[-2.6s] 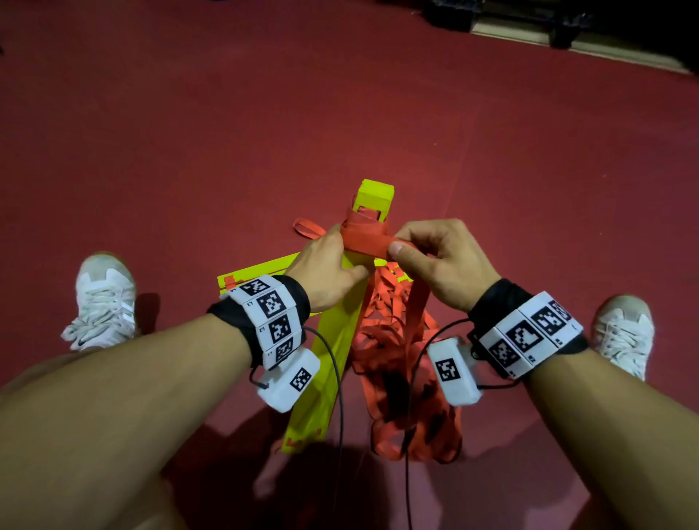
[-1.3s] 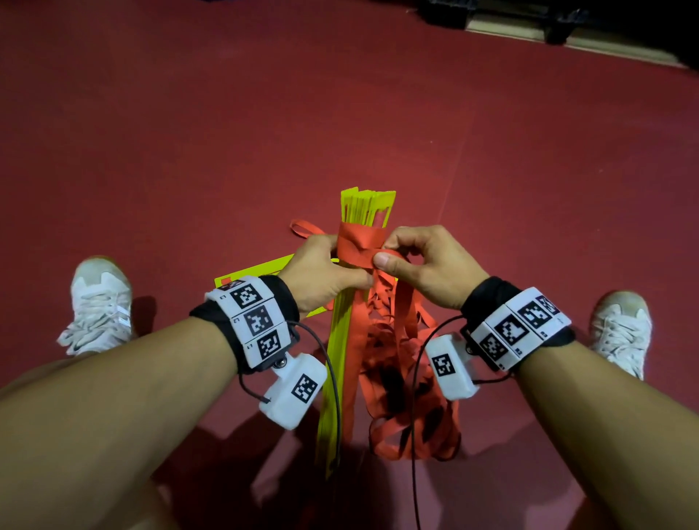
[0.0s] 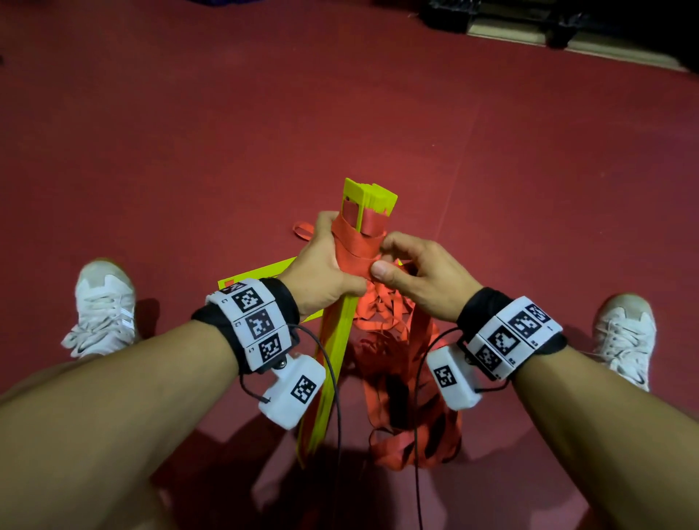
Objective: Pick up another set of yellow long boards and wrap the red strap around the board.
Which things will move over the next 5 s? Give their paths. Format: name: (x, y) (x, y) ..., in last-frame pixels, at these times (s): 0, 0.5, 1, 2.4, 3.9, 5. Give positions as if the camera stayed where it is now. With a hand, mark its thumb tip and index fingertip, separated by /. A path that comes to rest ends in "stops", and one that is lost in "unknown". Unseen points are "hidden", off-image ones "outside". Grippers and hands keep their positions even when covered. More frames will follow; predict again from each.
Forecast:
bundle of long yellow boards: (341, 315) (350, 319) (351, 315) (396, 316) (408, 222) (372, 228)
long red strap: (408, 344) (401, 351) (401, 348) (484, 375) (459, 270) (443, 269)
left hand: (369, 291)/(352, 230) (379, 304)/(360, 243) (370, 286)/(364, 268) (443, 211)/(428, 171) (417, 138)/(411, 118) (415, 167)/(392, 134)
right hand: (369, 261)/(372, 265) (361, 269)/(364, 261) (365, 270)/(379, 263) (466, 159)/(478, 192) (441, 103)/(453, 112) (421, 124)/(429, 151)

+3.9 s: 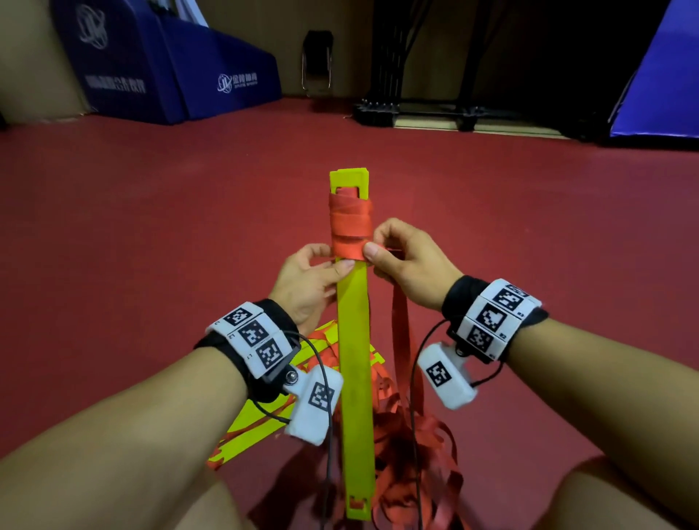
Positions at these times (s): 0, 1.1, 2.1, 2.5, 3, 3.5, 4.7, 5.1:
bundle of long yellow boards: (354, 339) (326, 342) (337, 334) (347, 329) (345, 327) (348, 326) (342, 324) (338, 322)
long red strap: (402, 377) (390, 376) (388, 374) (391, 374) (396, 372) (390, 371) (387, 368) (390, 377)
left hand: (350, 267)/(342, 253) (354, 285)/(331, 261) (364, 291)/(346, 256) (371, 283)/(375, 276) (358, 270)/(360, 248) (348, 256)/(342, 235) (362, 272)/(361, 259) (360, 275)/(358, 248)
right hand: (362, 245)/(372, 249) (350, 259)/(361, 277) (352, 242)/(352, 240) (350, 246)/(351, 250) (356, 235)/(370, 258) (369, 238)/(363, 235) (361, 232)/(367, 261) (356, 242)/(373, 257)

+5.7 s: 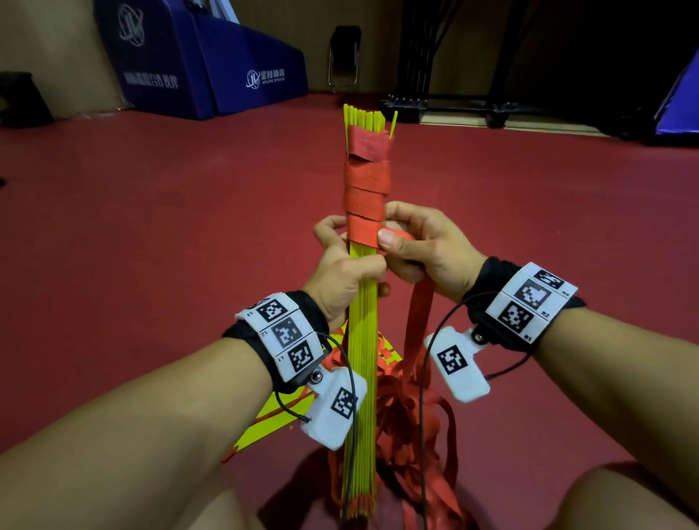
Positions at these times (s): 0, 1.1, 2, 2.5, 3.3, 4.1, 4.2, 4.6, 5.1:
bundle of long yellow boards: (363, 311) (369, 317) (361, 321) (353, 318) (358, 319) (371, 320) (376, 324) (387, 333) (367, 328)
long red strap: (413, 382) (412, 383) (416, 378) (417, 375) (420, 375) (419, 374) (420, 375) (432, 377) (420, 378)
left hand: (389, 274)/(361, 228) (392, 253)/(389, 246) (370, 220)/(385, 246) (357, 210)/(374, 244) (399, 233)/(374, 232) (380, 223)/(389, 240) (378, 226)/(392, 243) (376, 232)/(389, 248) (351, 227)/(373, 241)
right hand: (378, 232)/(363, 222) (368, 233)/(378, 238) (387, 226)/(381, 250) (399, 228)/(401, 259) (385, 237)/(381, 237) (372, 235)/(378, 236) (374, 240)/(381, 240) (374, 245)/(393, 248) (384, 250)/(387, 246)

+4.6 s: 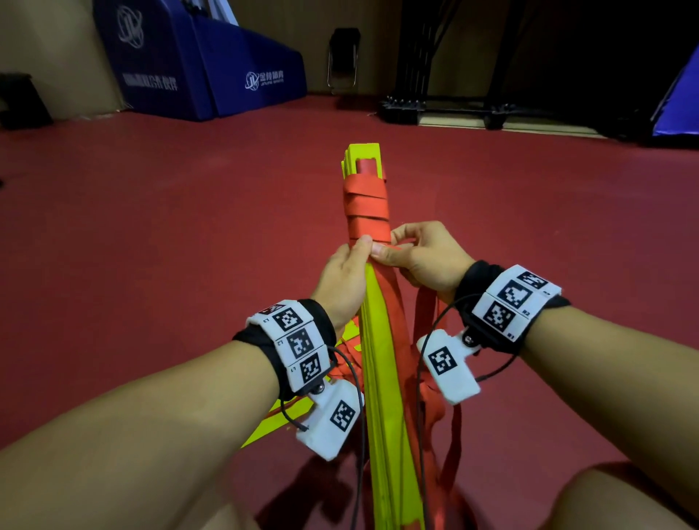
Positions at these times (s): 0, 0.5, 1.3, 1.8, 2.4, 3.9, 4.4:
bundle of long yellow boards: (381, 333) (362, 328) (365, 323) (371, 305) (357, 311) (351, 308) (353, 324)
long red strap: (426, 377) (414, 378) (411, 374) (405, 371) (414, 365) (414, 371) (421, 376)
left hand: (370, 232)/(384, 248) (346, 227)/(367, 241) (350, 220)/(363, 235) (371, 213)/(380, 230) (419, 255)/(383, 242) (358, 221)/(360, 238) (348, 223)/(364, 239)
right hand: (368, 245)/(388, 248) (379, 250)/(382, 246) (372, 244)/(390, 265) (364, 245)/(385, 265) (378, 249)/(390, 272) (376, 261)/(391, 295) (377, 254)/(381, 275)

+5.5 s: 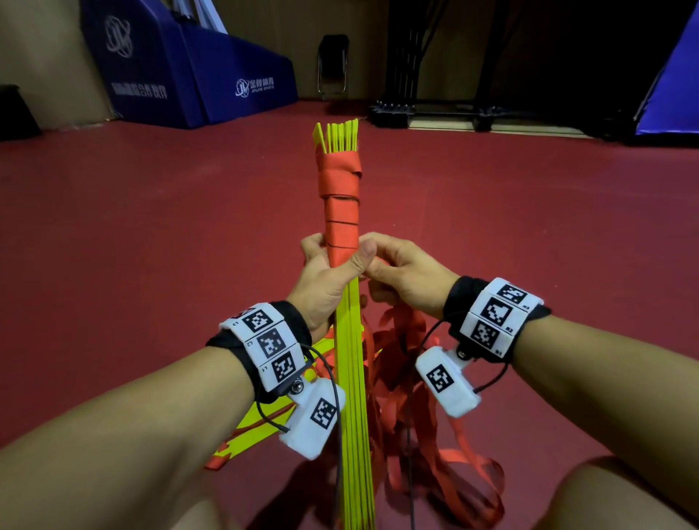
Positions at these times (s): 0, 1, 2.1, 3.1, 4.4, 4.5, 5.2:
bundle of long yellow boards: (348, 322) (359, 309) (343, 315) (346, 309) (321, 307) (316, 307) (310, 279)
long red strap: (404, 372) (403, 380) (389, 370) (396, 366) (376, 366) (370, 366) (377, 334)
left hand: (379, 242)/(342, 240) (396, 316)/(360, 289) (357, 320)/(355, 293) (368, 307)/(359, 289) (349, 247)/(343, 278) (338, 245)/(337, 273) (333, 251)/(330, 263)
right hand: (358, 257)/(357, 264) (384, 229)/(394, 256) (372, 235)/(376, 259) (366, 251)/(366, 262) (372, 322)/(361, 302) (376, 311)/(363, 298) (402, 290)/(393, 294)

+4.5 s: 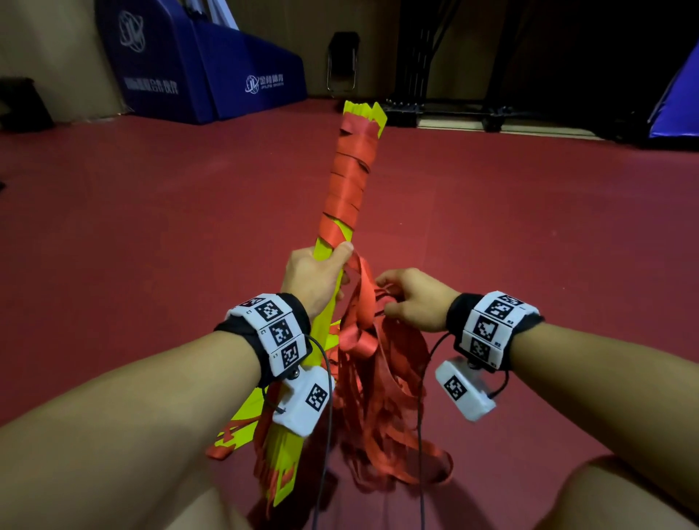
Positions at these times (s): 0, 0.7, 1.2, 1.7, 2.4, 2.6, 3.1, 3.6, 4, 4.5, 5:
bundle of long yellow boards: (325, 301) (320, 273) (325, 280) (326, 283) (302, 277) (306, 297) (312, 294) (314, 279) (334, 271) (313, 280) (307, 280)
long red strap: (378, 361) (385, 330) (372, 347) (367, 349) (371, 333) (374, 336) (393, 323) (397, 318) (375, 362) (402, 342) (401, 328)
left hand: (349, 240)/(347, 267) (344, 246)/(341, 257) (348, 249)/(350, 261) (344, 249)/(342, 267) (315, 246)/(317, 259) (328, 256)/(325, 270) (343, 260)/(336, 272) (333, 247)/(329, 256) (353, 253)/(350, 258) (331, 251)/(331, 258) (326, 251)/(324, 260)
right hand: (385, 306)/(372, 293) (410, 286)/(401, 290) (377, 311)/(362, 280) (358, 330)/(347, 288) (382, 260)/(376, 262) (393, 256)/(384, 269) (429, 234)/(418, 251) (452, 250)/(446, 246) (372, 322)/(367, 307) (375, 280)/(383, 275) (429, 245)/(422, 253)

